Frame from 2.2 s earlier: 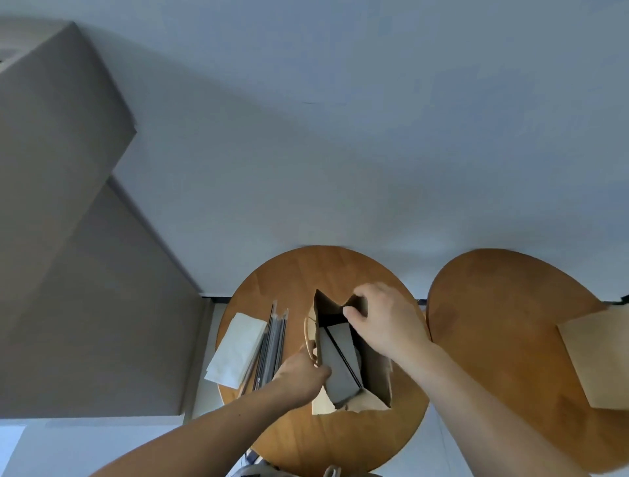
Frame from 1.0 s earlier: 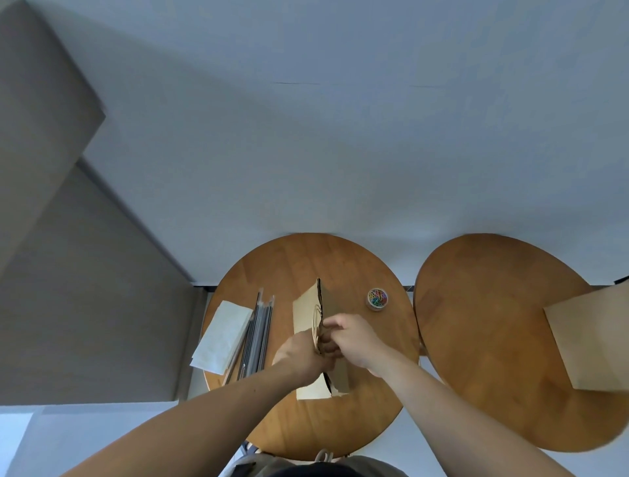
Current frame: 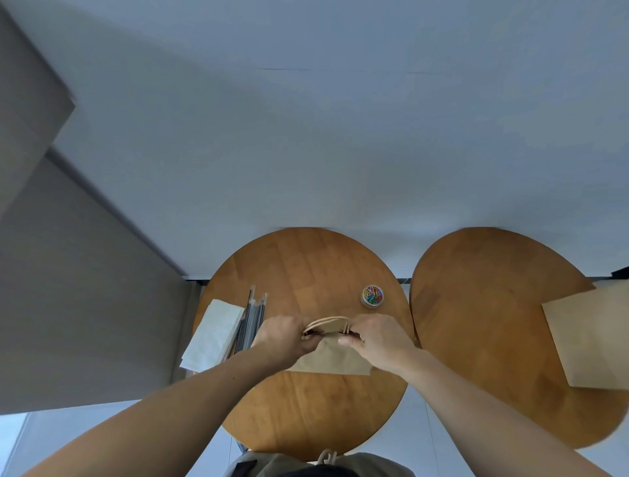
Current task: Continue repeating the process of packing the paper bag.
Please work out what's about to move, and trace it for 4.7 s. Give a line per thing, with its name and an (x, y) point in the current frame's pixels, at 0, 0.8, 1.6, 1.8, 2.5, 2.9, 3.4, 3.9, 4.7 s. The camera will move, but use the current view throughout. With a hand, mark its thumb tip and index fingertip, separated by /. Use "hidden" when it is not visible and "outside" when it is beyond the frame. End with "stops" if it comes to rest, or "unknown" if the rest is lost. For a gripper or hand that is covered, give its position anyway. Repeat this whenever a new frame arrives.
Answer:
brown paper bag: (329, 354) (330, 338) (332, 342) (332, 342) (330, 345) (324, 356) (323, 357) (324, 356) (319, 354)
red paper clip: hidden hidden hidden hidden (346, 289) (332, 328) (327, 328) (324, 323) (317, 323)
left hand: (322, 333)/(317, 336) (320, 308)/(316, 315) (317, 314)/(316, 317) (317, 313)/(318, 316) (317, 316)/(303, 328) (317, 324)/(310, 330) (313, 329)/(303, 340) (314, 325)/(308, 334) (315, 325)/(309, 339)
right hand: (337, 333)/(344, 335) (378, 290)/(380, 300) (373, 289)/(377, 301) (372, 288)/(373, 292) (350, 285)/(348, 280) (336, 329)/(341, 329) (334, 323)/(337, 323) (329, 323)/(337, 324) (317, 321)/(327, 320)

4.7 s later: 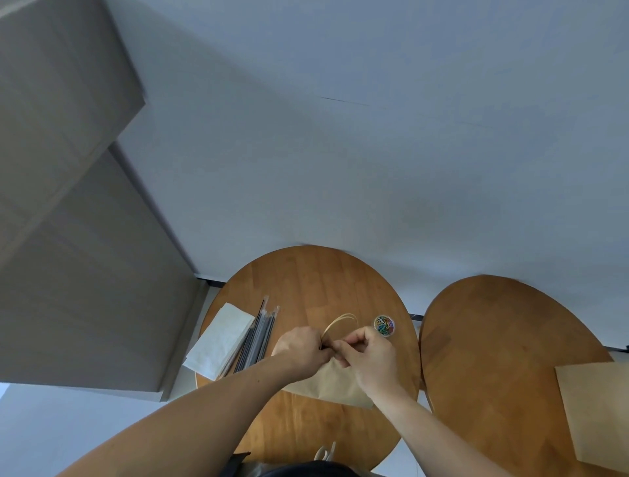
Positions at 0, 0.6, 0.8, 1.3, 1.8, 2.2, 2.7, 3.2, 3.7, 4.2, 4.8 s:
brown paper bag: (329, 379) (336, 378) (336, 377) (335, 375) (339, 375) (338, 376) (336, 377) (333, 377) (335, 366) (305, 300) outside
red paper clip: (333, 346) (342, 344) (344, 343) (345, 340) (344, 344) (344, 348) (343, 357) (343, 357) (342, 337) (308, 252) hidden
left hand: (329, 348)/(322, 361) (336, 348)/(335, 346) (339, 343)/(337, 345) (341, 340)/(336, 344) (339, 341)/(334, 347) (337, 344)/(332, 350) (338, 350)/(327, 349) (295, 367)/(297, 346) (293, 339)/(298, 343) (241, 274)/(251, 274) unknown
right hand: (334, 344)/(343, 345) (349, 343)/(346, 342) (348, 341)/(342, 336) (348, 337)/(343, 333) (346, 340)/(346, 342) (343, 348)/(346, 343) (349, 347)/(351, 340) (367, 377)/(369, 360) (377, 346)/(386, 359) (359, 263)/(362, 264) outside

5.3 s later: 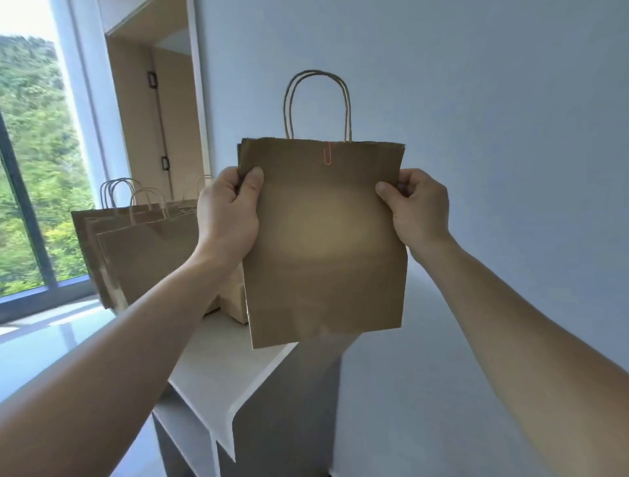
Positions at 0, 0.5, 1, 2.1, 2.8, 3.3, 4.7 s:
brown paper bag: (324, 241) (215, 282) (224, 313) (214, 299) stops
red paper clip: (327, 153) (180, 206) (166, 236) hidden hidden hidden hidden
left hand: (254, 167)/(250, 198) (120, 224)/(123, 244) (121, 264)/(122, 280) (225, 277)/(224, 254) (516, 396)/(499, 351) outside outside
right hand: (379, 183)/(383, 179) (228, 227)/(230, 221) (207, 241)/(209, 231) (254, 253)/(260, 237) (587, 424)/(598, 394) outside unknown

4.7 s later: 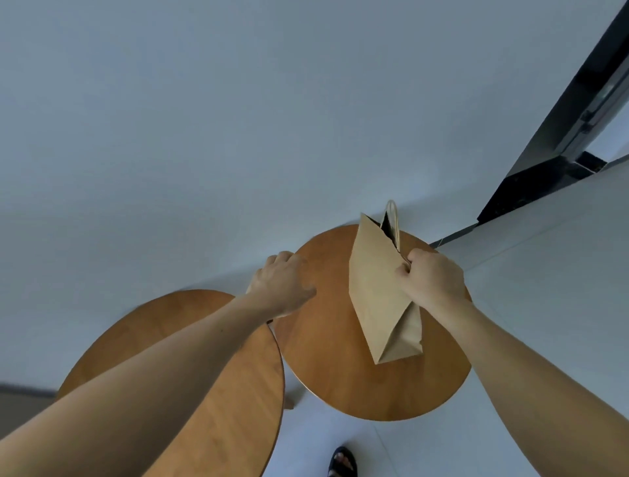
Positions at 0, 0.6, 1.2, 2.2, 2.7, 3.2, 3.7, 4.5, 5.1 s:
brown paper bag: (383, 290) (47, 411) (20, 459) (87, 407) (51, 431) outside stops
left hand: (311, 284)/(303, 255) (112, 358)/(101, 331) (79, 433)/(73, 405) (81, 433)/(82, 440) (97, 425)/(89, 402) (47, 402)/(46, 365) outside unknown
right hand: (408, 267)/(416, 277) (159, 336)/(168, 347) (113, 437)/(133, 436) (165, 379)/(174, 369) (133, 402)/(150, 391) (127, 374)/(136, 340) outside outside outside

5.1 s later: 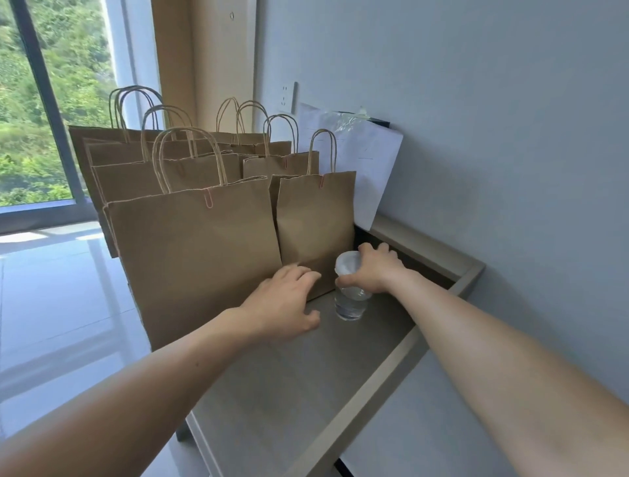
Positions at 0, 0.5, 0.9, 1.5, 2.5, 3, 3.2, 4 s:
clear lidded plastic cup: (351, 286) (414, 256) (625, 335) outside outside outside outside outside
left hand: (318, 310)/(317, 269) (370, 277)/(369, 235) (509, 314)/(510, 262) outside outside outside outside outside
right hand: (335, 282)/(360, 252) (399, 246)/(433, 211) (609, 312)/outside outside outside outside outside outside

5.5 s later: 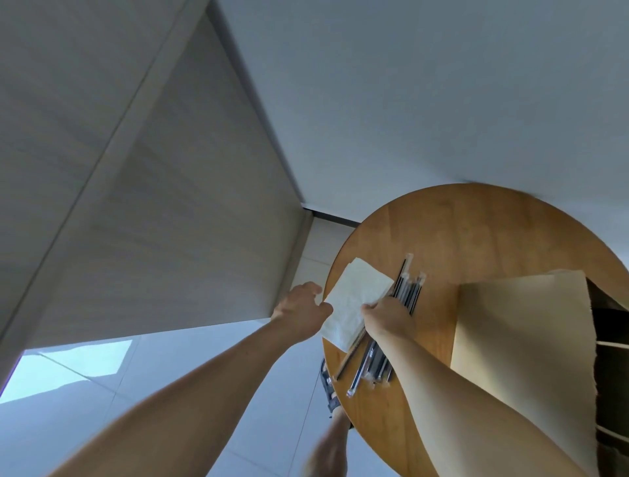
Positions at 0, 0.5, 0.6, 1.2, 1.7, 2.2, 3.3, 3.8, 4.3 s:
brown paper bag: (541, 364) (541, 364) (541, 364) (541, 364) (541, 364) (541, 364) (538, 362) (546, 390) (558, 385)
white paper napkin: (354, 301) (364, 300) (360, 309) (340, 319) (358, 319) (445, 281) outside outside (532, 379)
wrapped black straw: hidden hidden hidden (404, 326) (404, 316) (462, 295) outside outside (542, 376)
left hand: (325, 301)/(319, 285) (346, 289)/(333, 279) (357, 289)/(345, 286) (340, 305)/(339, 301) (358, 303)/(352, 292) (481, 289)/(478, 278) outside/(538, 355) (518, 356)/(512, 384) (499, 352)/(502, 383)
right hand: (370, 305)/(373, 326) (367, 306)/(375, 298) (370, 309)/(378, 295) (383, 332)/(393, 348) (404, 326)/(405, 331) (457, 316)/(465, 326) outside outside (549, 378)/(544, 379)

